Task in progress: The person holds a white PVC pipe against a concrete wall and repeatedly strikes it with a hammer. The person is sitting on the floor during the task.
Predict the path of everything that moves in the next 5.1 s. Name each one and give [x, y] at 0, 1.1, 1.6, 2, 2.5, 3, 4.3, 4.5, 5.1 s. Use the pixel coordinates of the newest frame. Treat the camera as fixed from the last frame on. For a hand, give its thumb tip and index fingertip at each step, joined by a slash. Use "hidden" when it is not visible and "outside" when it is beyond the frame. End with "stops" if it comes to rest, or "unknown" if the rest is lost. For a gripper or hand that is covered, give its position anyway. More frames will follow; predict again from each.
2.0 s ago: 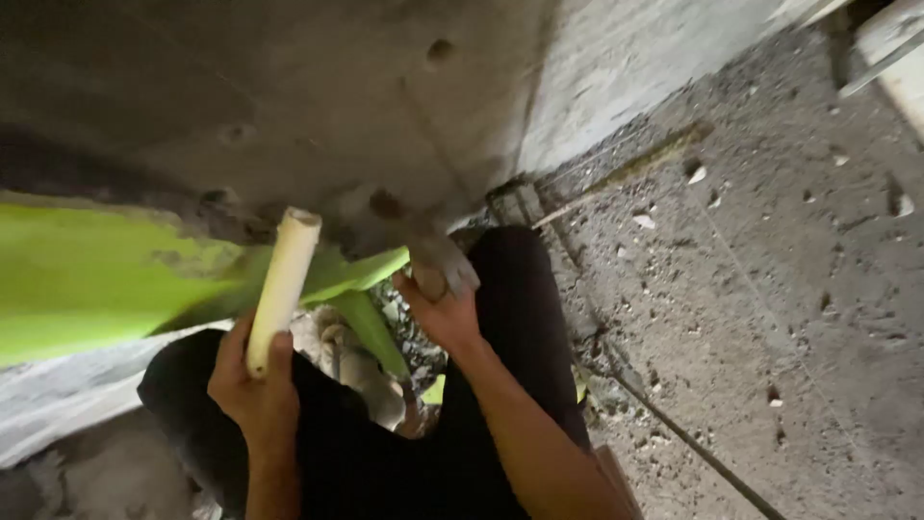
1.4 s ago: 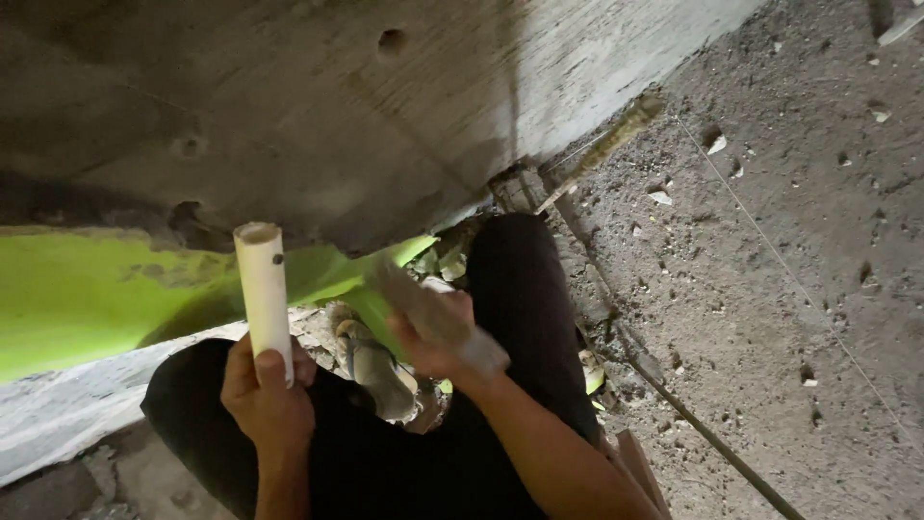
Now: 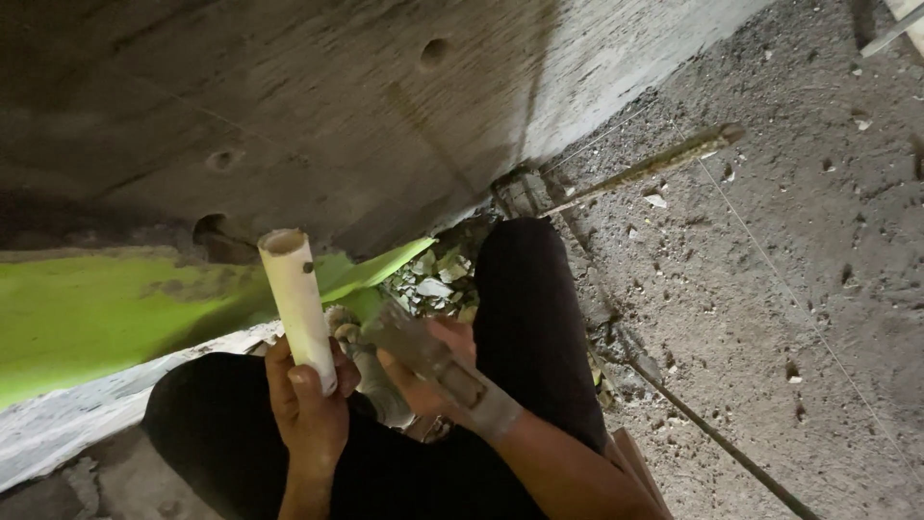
white PVC pipe: [299, 309] [294, 304] [285, 301] [297, 307] [295, 304] [302, 306] [291, 289] [308, 287] [284, 278]
claw hammer with wooden handle: [440, 368] [440, 352] [359, 315] [416, 364] [376, 312] [432, 377] [430, 313] [441, 346] [405, 320]
left hand: [294, 371]/[306, 338] [284, 372]/[298, 335] [275, 377]/[298, 338] [292, 377]/[304, 341] [286, 370]/[303, 335] [297, 380]/[307, 339] [316, 349]/[293, 321] [309, 344]/[309, 322] [282, 331]/[307, 312]
right hand: [387, 353]/[374, 338] [393, 343]/[392, 332] [331, 349]/[316, 281] [392, 361]/[395, 342] [369, 339]/[359, 302] [377, 359]/[386, 339] [397, 334]/[401, 336] [394, 334]/[393, 331] [382, 341]/[378, 315]

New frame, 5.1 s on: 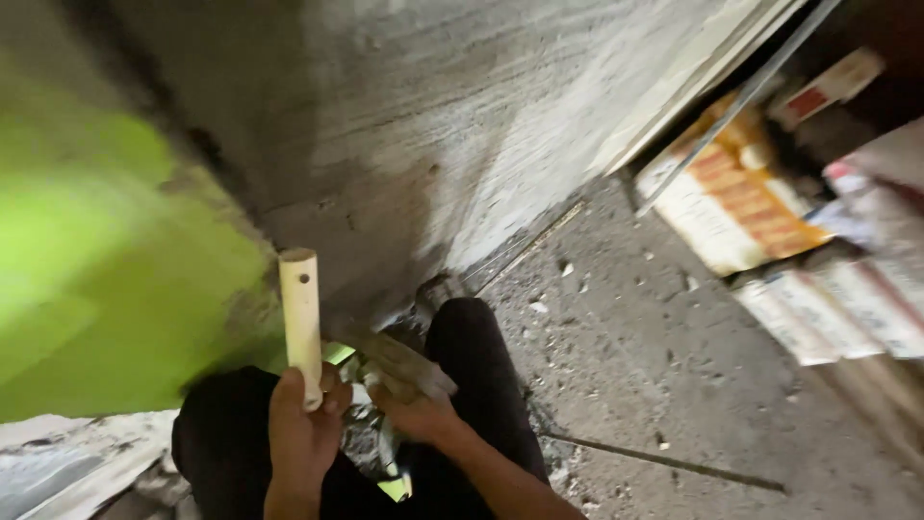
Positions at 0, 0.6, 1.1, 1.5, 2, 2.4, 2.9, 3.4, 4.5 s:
white PVC pipe: [302, 326] [350, 360] [358, 333] [290, 303] [324, 300] [337, 292] [345, 282] [341, 275] [349, 299]
claw hammer with wooden handle: [400, 370] [400, 362] [420, 358] [423, 360] [432, 366] [435, 372] [441, 372] [440, 366] [437, 365]
left hand: [297, 373]/[318, 358] [349, 422]/[349, 385] [362, 383]/[350, 353] [297, 341]/[280, 338] [341, 324]/[333, 324] [355, 310]/[353, 314] [360, 305]/[354, 305] [354, 302]/[339, 310] [362, 325]/[350, 325]
right hand: [379, 390]/[375, 366] [388, 393]/[385, 394] [405, 375]/[404, 382] [405, 370]/[408, 383] [413, 371]/[414, 382] [417, 380]/[416, 387] [424, 375]/[425, 387] [422, 370]/[425, 383] [418, 370]/[421, 380]

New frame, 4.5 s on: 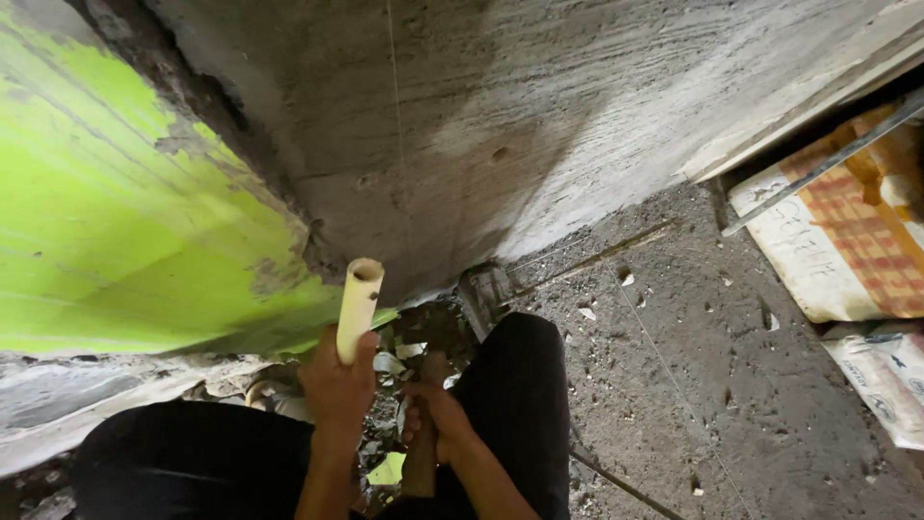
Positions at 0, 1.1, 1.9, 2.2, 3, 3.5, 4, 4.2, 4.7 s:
white PVC pipe: [358, 308] [342, 303] [332, 298] [344, 303] [351, 288] [344, 298] [351, 309] stops
left hand: [370, 337]/[354, 335] [352, 334]/[327, 344] [345, 328]/[331, 335] [355, 328]/[335, 329] [361, 318]/[334, 329] [347, 325]/[332, 328] [363, 341]/[344, 347] [362, 337]/[347, 335] [371, 341]/[349, 346]

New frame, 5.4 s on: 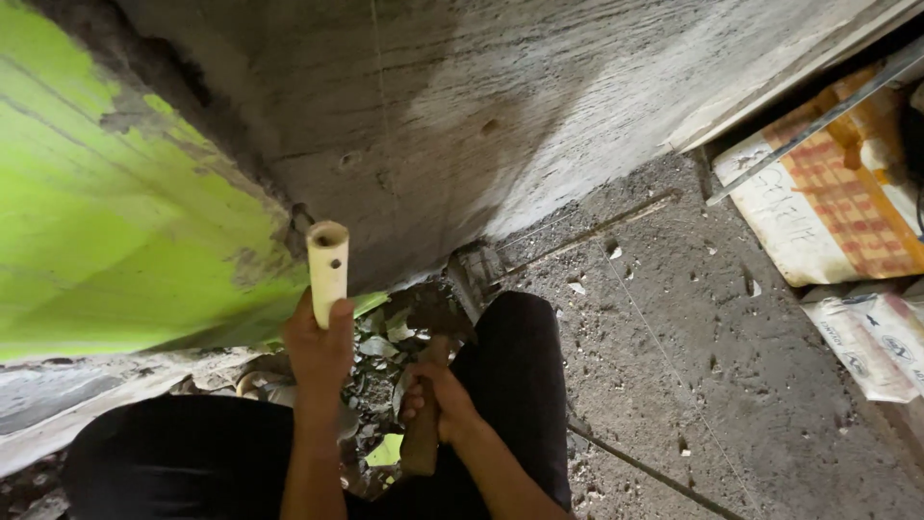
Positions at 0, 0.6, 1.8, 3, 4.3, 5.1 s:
white PVC pipe: [328, 272] [330, 275] [325, 282] [296, 303] [292, 300] [306, 304]
claw hammer with wooden handle: [432, 367] [432, 363] [431, 362] [401, 353] [392, 342] [427, 287]
left hand: [345, 299]/[343, 304] [341, 307]/[324, 316] [361, 316]/[342, 325] [299, 346]/[272, 296] [304, 343]/[276, 306] [314, 341]/[281, 306]
right hand: [414, 368]/[416, 377] [413, 364]/[417, 374] [412, 361]/[415, 369] [361, 341]/[367, 331] [353, 348]/[344, 299] [366, 320]/[365, 301]

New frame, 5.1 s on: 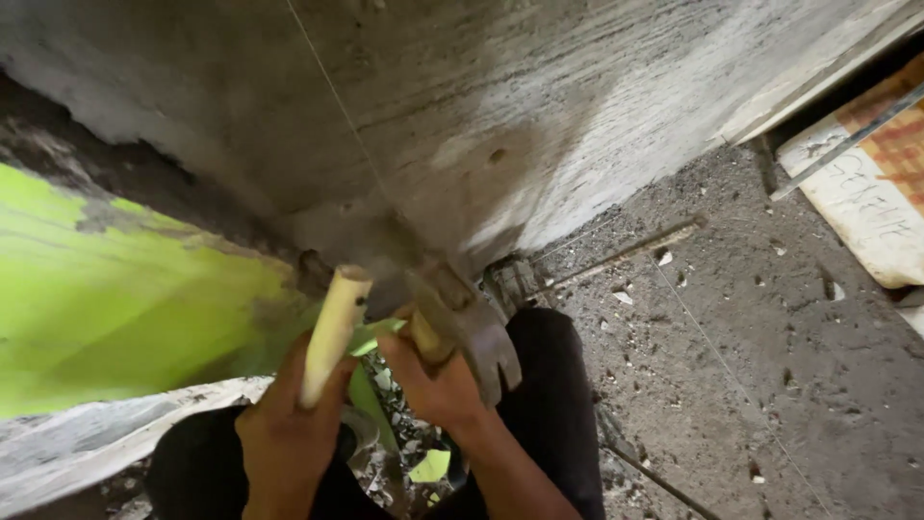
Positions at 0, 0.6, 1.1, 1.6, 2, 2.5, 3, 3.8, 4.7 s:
claw hammer with wooden handle: [450, 313] [441, 395] [437, 352] [451, 365] [440, 349] [445, 321] [482, 405] [470, 417] [426, 472]
left hand: [342, 370]/[309, 337] [347, 369]/[319, 340] [349, 358]/[321, 329] [351, 363]/[319, 333] [350, 360]/[321, 330] [354, 360]/[327, 325] [356, 372]/[320, 334] [353, 379]/[324, 340] [336, 389]/[306, 350]
right hand: [389, 350]/[389, 330] [391, 373]/[386, 358] [387, 357]/[387, 337] [397, 370]/[414, 369] [394, 366]/[400, 361] [440, 363]/[410, 347] [446, 434]/[416, 414] [462, 437]/[409, 354] [392, 451]/[402, 432]

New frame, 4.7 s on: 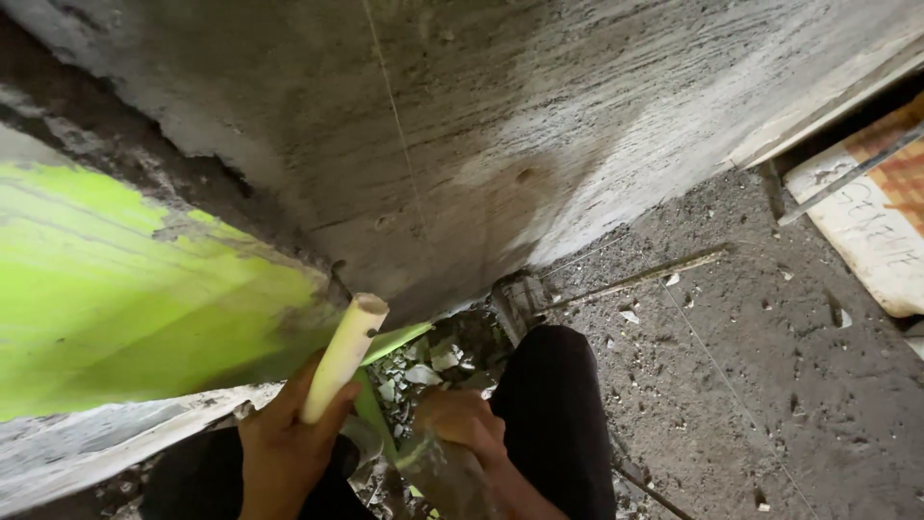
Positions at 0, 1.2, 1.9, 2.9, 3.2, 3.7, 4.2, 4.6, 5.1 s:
white PVC pipe: [345, 355] [308, 351] [314, 351] [308, 349] [312, 346] [308, 337] [307, 337] [304, 348] [302, 347]
claw hammer with wooden handle: [445, 480] [382, 427] [374, 412] [376, 435] [384, 473] [370, 400] [392, 414] [400, 440] [381, 450]
left hand: [351, 396]/[322, 357] [308, 393]/[295, 352] [317, 391]/[303, 353] [311, 390]/[299, 353] [310, 387]/[301, 350] [307, 379]/[299, 343] [304, 380]/[291, 347] [303, 389]/[285, 354] [299, 389]/[289, 358]
right hand: [411, 459]/[421, 440] [398, 450]/[400, 404] [389, 437]/[390, 408] [400, 451]/[396, 415] [399, 465]/[395, 436] [396, 412]/[389, 408] [392, 429]/[394, 407] [395, 436]/[400, 412] [403, 462]/[397, 422]

